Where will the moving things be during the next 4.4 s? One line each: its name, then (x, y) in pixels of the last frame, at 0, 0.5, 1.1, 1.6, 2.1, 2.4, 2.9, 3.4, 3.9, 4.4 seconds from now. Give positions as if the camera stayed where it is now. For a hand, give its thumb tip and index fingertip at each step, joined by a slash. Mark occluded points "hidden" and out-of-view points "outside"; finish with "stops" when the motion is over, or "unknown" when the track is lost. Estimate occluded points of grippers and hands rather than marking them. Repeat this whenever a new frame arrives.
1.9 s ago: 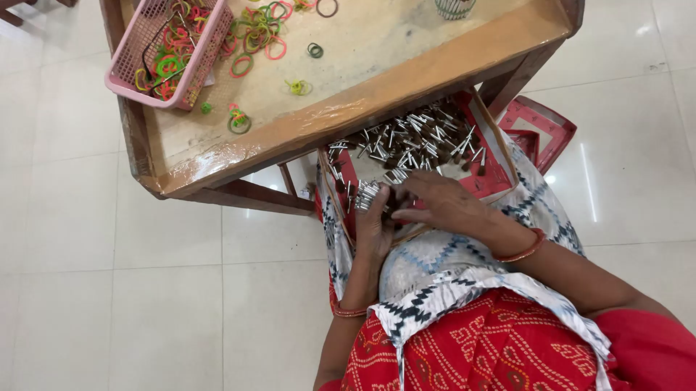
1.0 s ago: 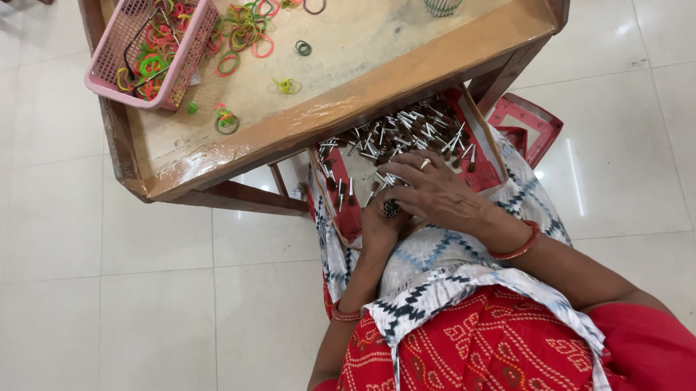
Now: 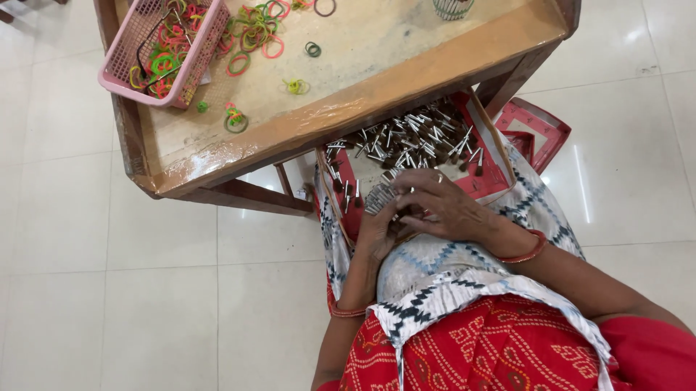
bundle of small brush heads with silver ferrules: (382, 199) (368, 199) (354, 199) (381, 199) (391, 207) (384, 201) (366, 198) (359, 197) (358, 196) (382, 199)
left hand: (396, 200)/(401, 191) (363, 187)/(371, 185) (343, 187)/(350, 180) (394, 198)/(400, 193) (403, 204)/(407, 198) (398, 197)/(402, 192) (376, 190)/(375, 184) (367, 190)/(367, 183) (364, 187)/(369, 182) (402, 201)/(402, 191)
right hand: (406, 223)/(400, 203) (415, 186)/(408, 157) (407, 209)/(404, 203) (386, 199)/(372, 168) (361, 153)/(341, 139) (390, 173)/(389, 165) (402, 213)/(403, 206) (396, 206)/(398, 201) (404, 216)/(384, 213) (403, 190)/(399, 186)

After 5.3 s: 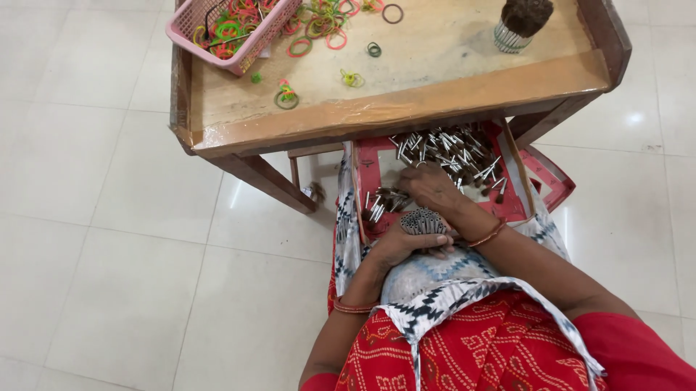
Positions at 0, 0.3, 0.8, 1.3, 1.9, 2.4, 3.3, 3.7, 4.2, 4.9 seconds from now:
bundle of small brush heads with silver ferrules: (422, 224) (412, 215) (408, 209) (425, 244) (420, 224) (426, 227) (400, 200) (401, 223) (399, 221) (390, 209)
left hand: (441, 238)/(445, 227) (430, 218)/(432, 210) (426, 213)/(428, 208) (442, 273)/(452, 258) (438, 235)/(441, 231) (443, 240)/(445, 226) (405, 198)/(414, 199) (422, 218)/(423, 204) (425, 229)/(426, 209) (393, 199)/(393, 191)
right hand: (411, 205)/(399, 187) (414, 192)/(416, 182) (438, 183)/(437, 175) (391, 210)/(376, 207) (410, 201)/(412, 193) (429, 180)/(429, 175) (430, 212)/(419, 200) (415, 253)/(407, 201) (421, 249)/(404, 213) (414, 233)/(416, 220)

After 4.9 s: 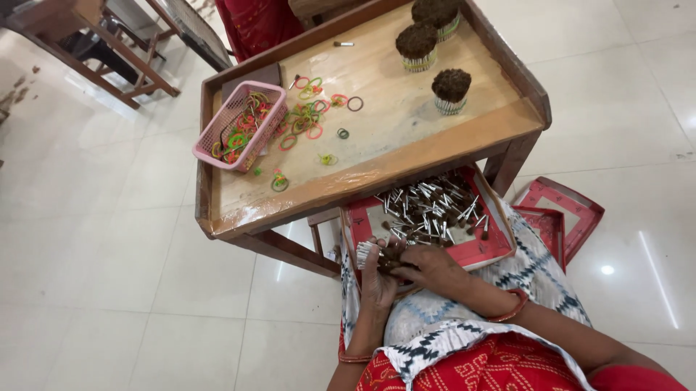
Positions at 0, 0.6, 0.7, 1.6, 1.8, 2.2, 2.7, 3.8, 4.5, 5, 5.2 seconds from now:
bundle of small brush heads with silver ferrules: (374, 256) (375, 253) (370, 253) (404, 251) (399, 252) (405, 258) (406, 260) (377, 252) (389, 248) stops
left hand: (374, 248)/(375, 241) (378, 245)/(378, 240) (371, 242)/(373, 239) (417, 249)/(422, 248) (411, 249)/(415, 247) (423, 269)/(426, 264) (423, 271)/(427, 266) (394, 248)/(390, 245) (407, 248)/(403, 241) (405, 245)/(407, 239) (411, 252)/(410, 242)
right hand: (396, 275)/(397, 264) (406, 268)/(410, 266) (409, 269)/(412, 266) (436, 245)/(437, 262) (437, 243)/(438, 262) (442, 224)/(440, 222) (402, 215)/(411, 207) (406, 258)/(405, 249) (415, 247)/(417, 248) (413, 240)/(409, 218) (405, 249)/(402, 215)

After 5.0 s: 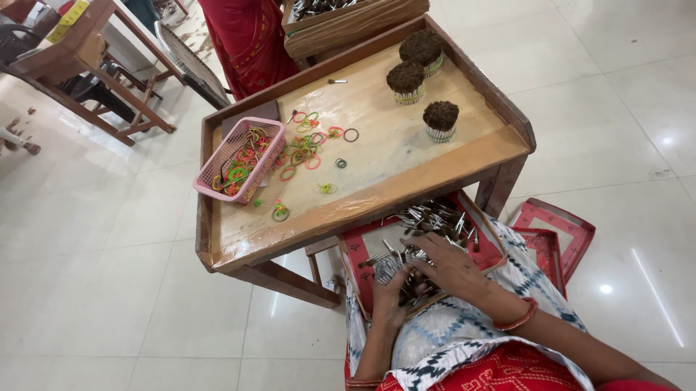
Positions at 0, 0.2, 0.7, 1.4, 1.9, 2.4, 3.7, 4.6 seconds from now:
bundle of small brush heads with silver ferrules: (390, 270) (395, 271) (391, 274) (375, 272) (370, 274) (373, 273) (408, 288) (401, 281)
left hand: (407, 268)/(408, 262) (413, 274)/(411, 265) (411, 275)/(408, 266) (385, 266)/(391, 259) (375, 265)/(379, 261) (384, 268)/(388, 263) (429, 299)/(431, 287) (422, 287)/(422, 277)
right hand: (414, 262)/(408, 241) (407, 272)/(402, 238) (407, 279)/(393, 258) (407, 260)/(397, 234) (391, 289)/(392, 265) (395, 283)/(391, 274) (402, 249)/(397, 241) (393, 247)/(391, 239)

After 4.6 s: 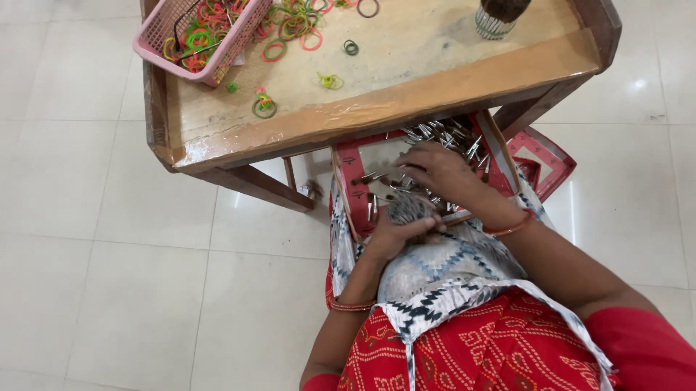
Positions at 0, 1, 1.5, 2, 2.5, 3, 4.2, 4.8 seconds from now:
bundle of small brush heads with silver ferrules: (407, 211) (389, 207) (377, 200) (383, 199) (387, 208) (401, 207) (388, 211) (361, 198)
left hand: (431, 221)/(431, 210) (413, 208)/(410, 195) (388, 195)/(383, 186) (394, 199)/(396, 193) (410, 213)/(406, 195) (423, 215)/(422, 201) (413, 216)/(412, 197) (371, 190)/(374, 187)
right hand: (402, 172)/(400, 162) (401, 234)/(394, 192) (397, 219)/(403, 213) (414, 205)/(415, 203) (403, 238)/(381, 206) (390, 137)/(383, 125) (407, 232)/(379, 197) (407, 221)/(410, 217)

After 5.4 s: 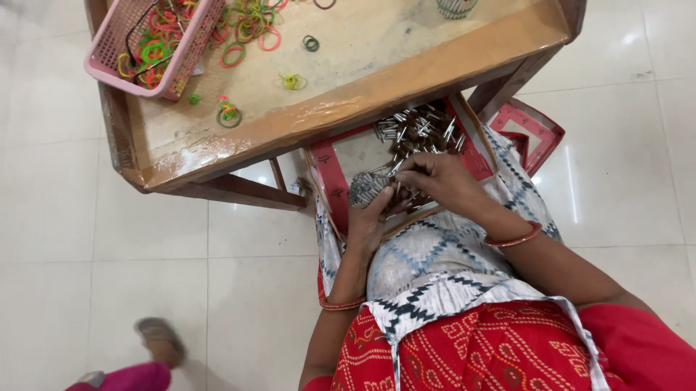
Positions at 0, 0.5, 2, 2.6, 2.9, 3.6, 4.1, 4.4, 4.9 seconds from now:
bundle of small brush heads with silver ferrules: (369, 190) (385, 202) (342, 198) (338, 193) (341, 194) (353, 192) (350, 194) (349, 195) (357, 192)
left hand: (389, 190)/(391, 181) (407, 208)/(408, 193) (347, 195)/(346, 182) (346, 186)/(344, 181) (350, 187)/(352, 181) (367, 185)/(368, 181) (363, 186)/(364, 180) (361, 186)/(358, 180) (370, 189)/(372, 183)
right hand: (404, 179)/(402, 184) (392, 236)/(363, 196) (376, 172)/(375, 162) (394, 180)/(388, 165) (396, 182)/(396, 176) (403, 184)/(401, 179) (391, 165)/(390, 160) (385, 167)/(387, 162) (380, 212)/(372, 181)

